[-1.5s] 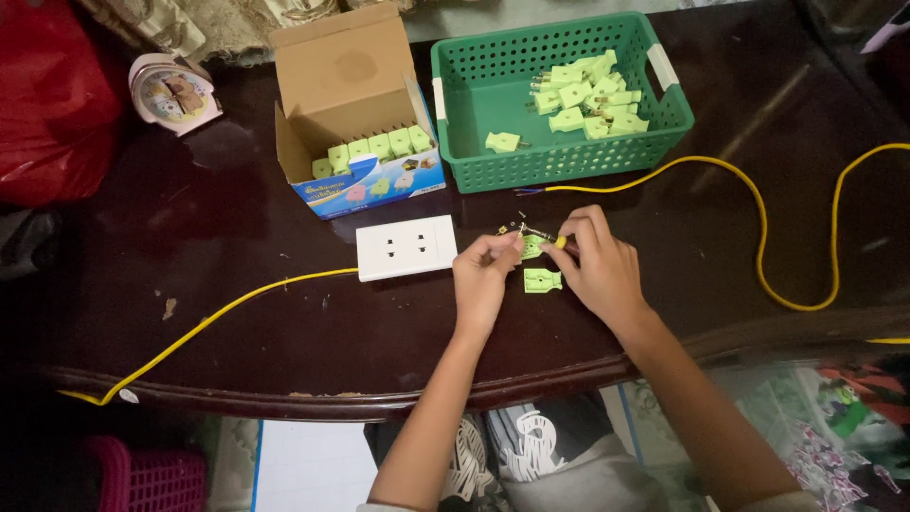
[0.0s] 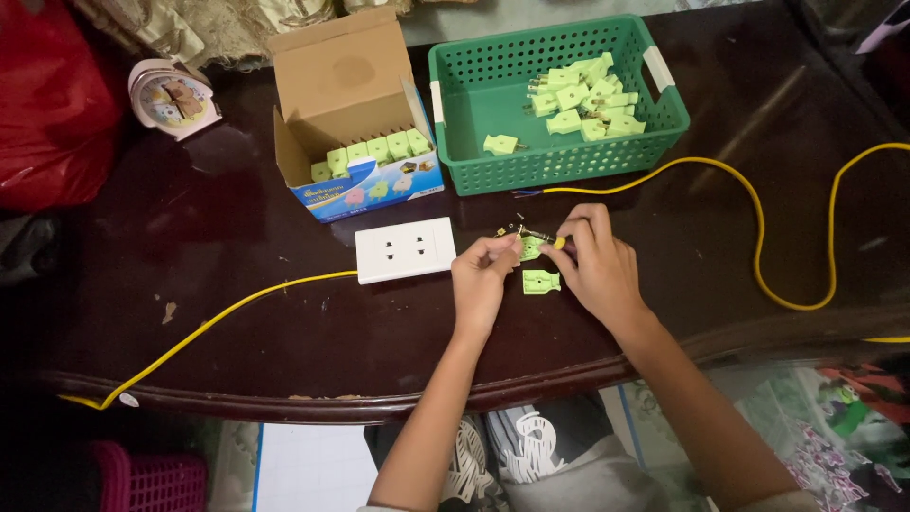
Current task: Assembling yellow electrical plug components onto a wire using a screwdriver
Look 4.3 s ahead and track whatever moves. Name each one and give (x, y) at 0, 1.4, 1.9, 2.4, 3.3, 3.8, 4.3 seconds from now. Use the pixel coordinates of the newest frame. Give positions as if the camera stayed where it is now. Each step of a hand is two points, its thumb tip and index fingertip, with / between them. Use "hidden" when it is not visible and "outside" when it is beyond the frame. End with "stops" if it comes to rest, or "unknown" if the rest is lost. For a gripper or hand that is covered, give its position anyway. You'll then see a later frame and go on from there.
screwdriver with maroon and yellow handle: (559, 243) (559, 242) (561, 239) (560, 237) (579, 206) (589, 188) (602, 184)
left hand: (520, 245)/(519, 235) (522, 244)/(520, 236) (523, 244)/(520, 237) (522, 243)/(520, 236) (516, 243)/(515, 236) (512, 242)/(507, 221) (513, 247)/(503, 211)
right hand: (545, 247)/(563, 238) (544, 246)/(563, 236) (546, 242)/(562, 228) (546, 241)/(560, 233) (561, 198)/(576, 194) (576, 187)/(574, 184) (546, 232)/(548, 230)

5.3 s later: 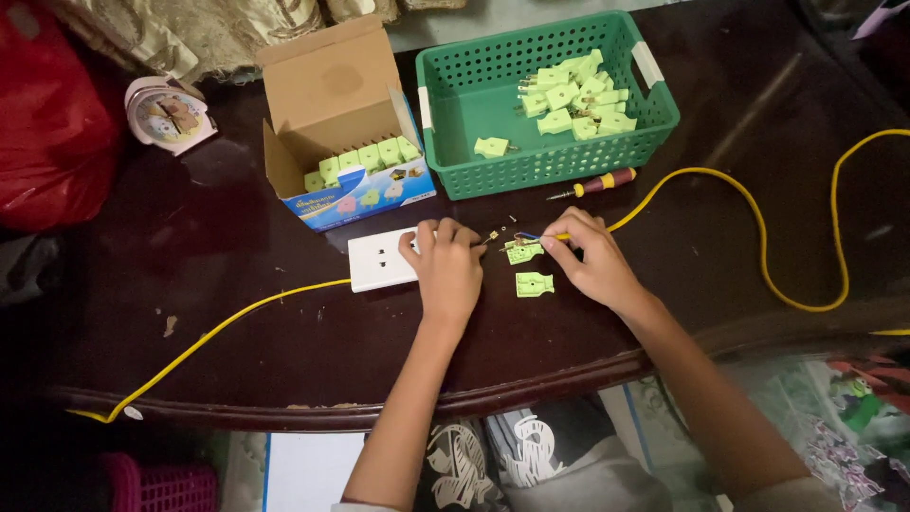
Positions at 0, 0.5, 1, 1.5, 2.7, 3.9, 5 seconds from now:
brass plug pin: (491, 238) (497, 229) (509, 238) (522, 234) (505, 249) (509, 250) (502, 259)
left hand: (480, 247)/(474, 245) (488, 234)/(485, 239) (504, 239)/(502, 219) (515, 234)/(512, 215) (489, 250)/(498, 247) (499, 257)/(507, 258) (528, 306)/(535, 296)

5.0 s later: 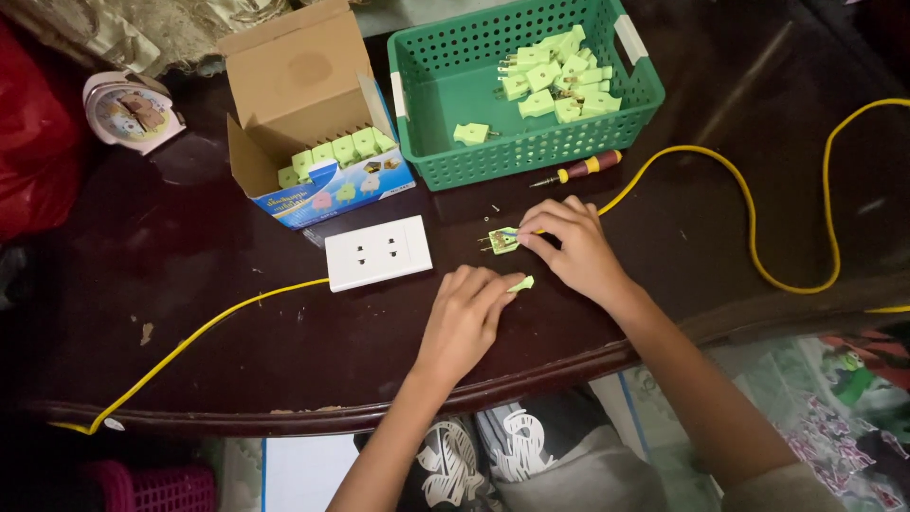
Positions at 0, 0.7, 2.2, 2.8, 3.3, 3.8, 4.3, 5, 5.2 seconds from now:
yellow-green plug base shell: (503, 240) (510, 236) (507, 243) (530, 209) (541, 198) (534, 202) (536, 201) (538, 194) (529, 192)
yellow-green plug cover shell: (520, 284) (508, 232) (506, 238) (530, 206) (541, 198) (534, 201) (536, 201) (538, 194) (527, 193)
left hand: (514, 297)/(520, 287) (511, 249)/(504, 225) (501, 246)/(499, 241) (483, 218)/(476, 215) (529, 208)/(523, 205) (536, 211)/(504, 187) (531, 209)/(504, 168) (543, 228)/(534, 185) (555, 234)/(530, 193)
right hand: (522, 239)/(520, 239) (524, 238)/(526, 239) (511, 248)/(507, 236) (537, 219)/(540, 208) (546, 210)/(538, 203) (544, 212)/(533, 205) (549, 207)/(536, 200) (553, 200)/(540, 191) (548, 205)/(532, 189)

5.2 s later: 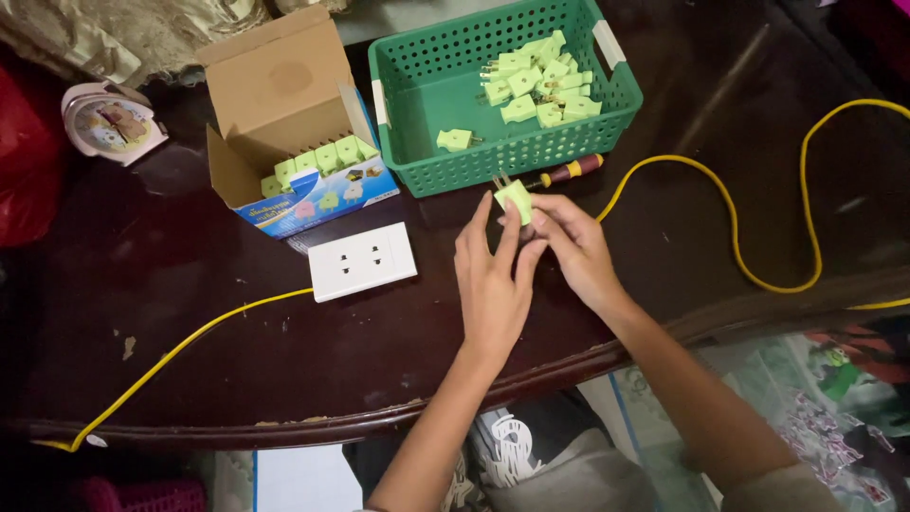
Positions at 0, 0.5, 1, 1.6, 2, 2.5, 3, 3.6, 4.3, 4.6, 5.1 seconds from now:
screwdriver with maroon and yellow handle: (560, 174) (560, 174) (560, 174) (560, 174) (560, 174) (539, 183) (492, 222) (498, 231) (495, 227) (498, 232) (493, 224)
yellow cable with stripped end: (734, 210) (726, 218) (723, 224) (722, 221) (721, 222) (719, 223) stops
yellow-green plug base shell: (515, 202) (473, 209) (459, 216) (470, 212) (470, 213) (468, 211) (459, 210) (466, 208) stops
yellow-green plug cover shell: (513, 202) (473, 209) (459, 216) (470, 212) stops
left hand: (542, 244)/(515, 203) (483, 215)/(481, 212) (458, 222)/(464, 221) (468, 216)/(474, 220) (462, 209)/(477, 214) (460, 210)/(469, 212) (456, 212)/(462, 213) (464, 217)/(466, 218) stops
right hand: (534, 214)/(518, 198) (496, 243)/(483, 218) (488, 216)/(491, 208) (482, 213)/(488, 215) (510, 198)/(498, 191) (553, 190)/(555, 183) (504, 225)/(502, 213) (501, 235)/(512, 216) (497, 229)/(506, 217) (490, 245)/(509, 216) (496, 225)/(500, 207)

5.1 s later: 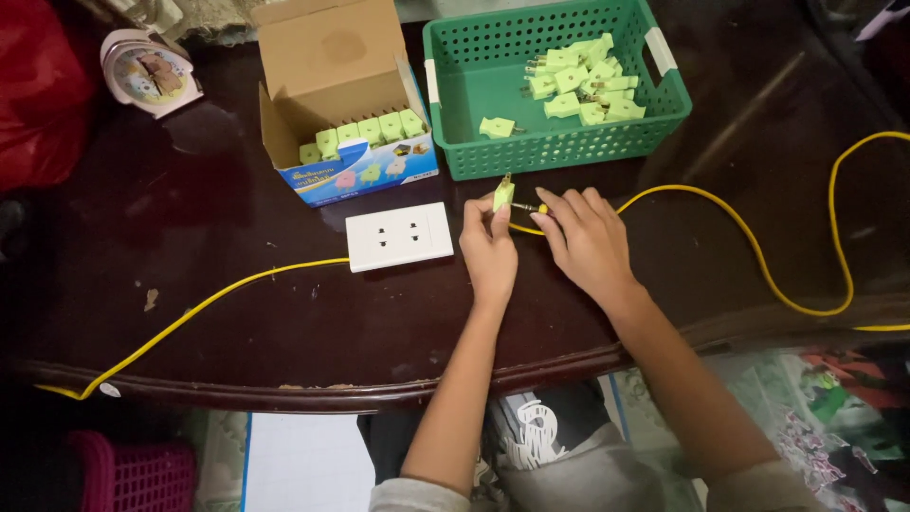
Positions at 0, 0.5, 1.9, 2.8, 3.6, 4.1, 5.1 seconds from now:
screwdriver with maroon and yellow handle: (545, 209) (540, 208) (534, 211) (543, 215) (538, 219) (568, 185) (582, 184)
yellow cable with stripped end: (748, 232) (745, 231) (744, 233) (745, 232) (746, 235) (739, 227) (704, 209)
yellow-green plug base shell: (503, 196) (502, 197) (505, 196) (506, 194) (510, 196) (503, 195) (427, 210)
yellow-green plug cover shell: (502, 196) (500, 197) (504, 196) (504, 195) (509, 197) (503, 195) (427, 210)
left hand: (500, 206)/(500, 205) (498, 205)/(500, 205) (503, 204)/(501, 203) (501, 204)/(503, 204) (506, 205)/(506, 204) (509, 204)/(487, 179) (412, 254)/(352, 210)
right hand: (534, 214)/(539, 197) (535, 211)/(537, 200) (534, 211)/(538, 201) (532, 221)/(545, 207) (543, 206)/(554, 232) (560, 185)/(575, 187) (412, 219)/(419, 198)

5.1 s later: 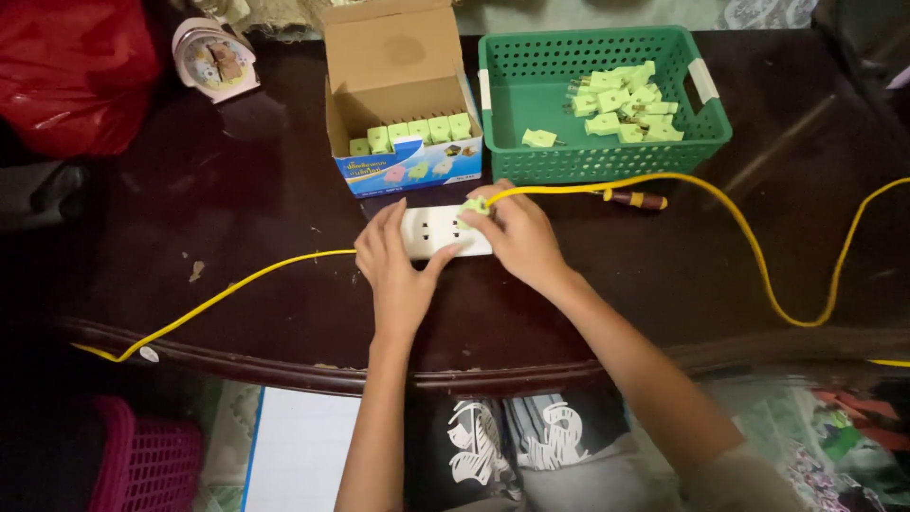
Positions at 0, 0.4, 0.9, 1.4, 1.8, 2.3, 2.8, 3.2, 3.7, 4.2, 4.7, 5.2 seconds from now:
yellow cable with stripped end: (746, 228) (691, 233) (690, 231) (687, 230) (690, 230) (690, 230) (693, 231) (706, 236) stops
right hand: (459, 217)/(467, 197) (448, 228)/(455, 209) (449, 239)/(458, 212) (447, 236)/(458, 215) (450, 233)/(455, 212) (444, 235)/(456, 211) (445, 234)/(454, 211) (453, 223)/(461, 203) (450, 231)/(462, 211) stops

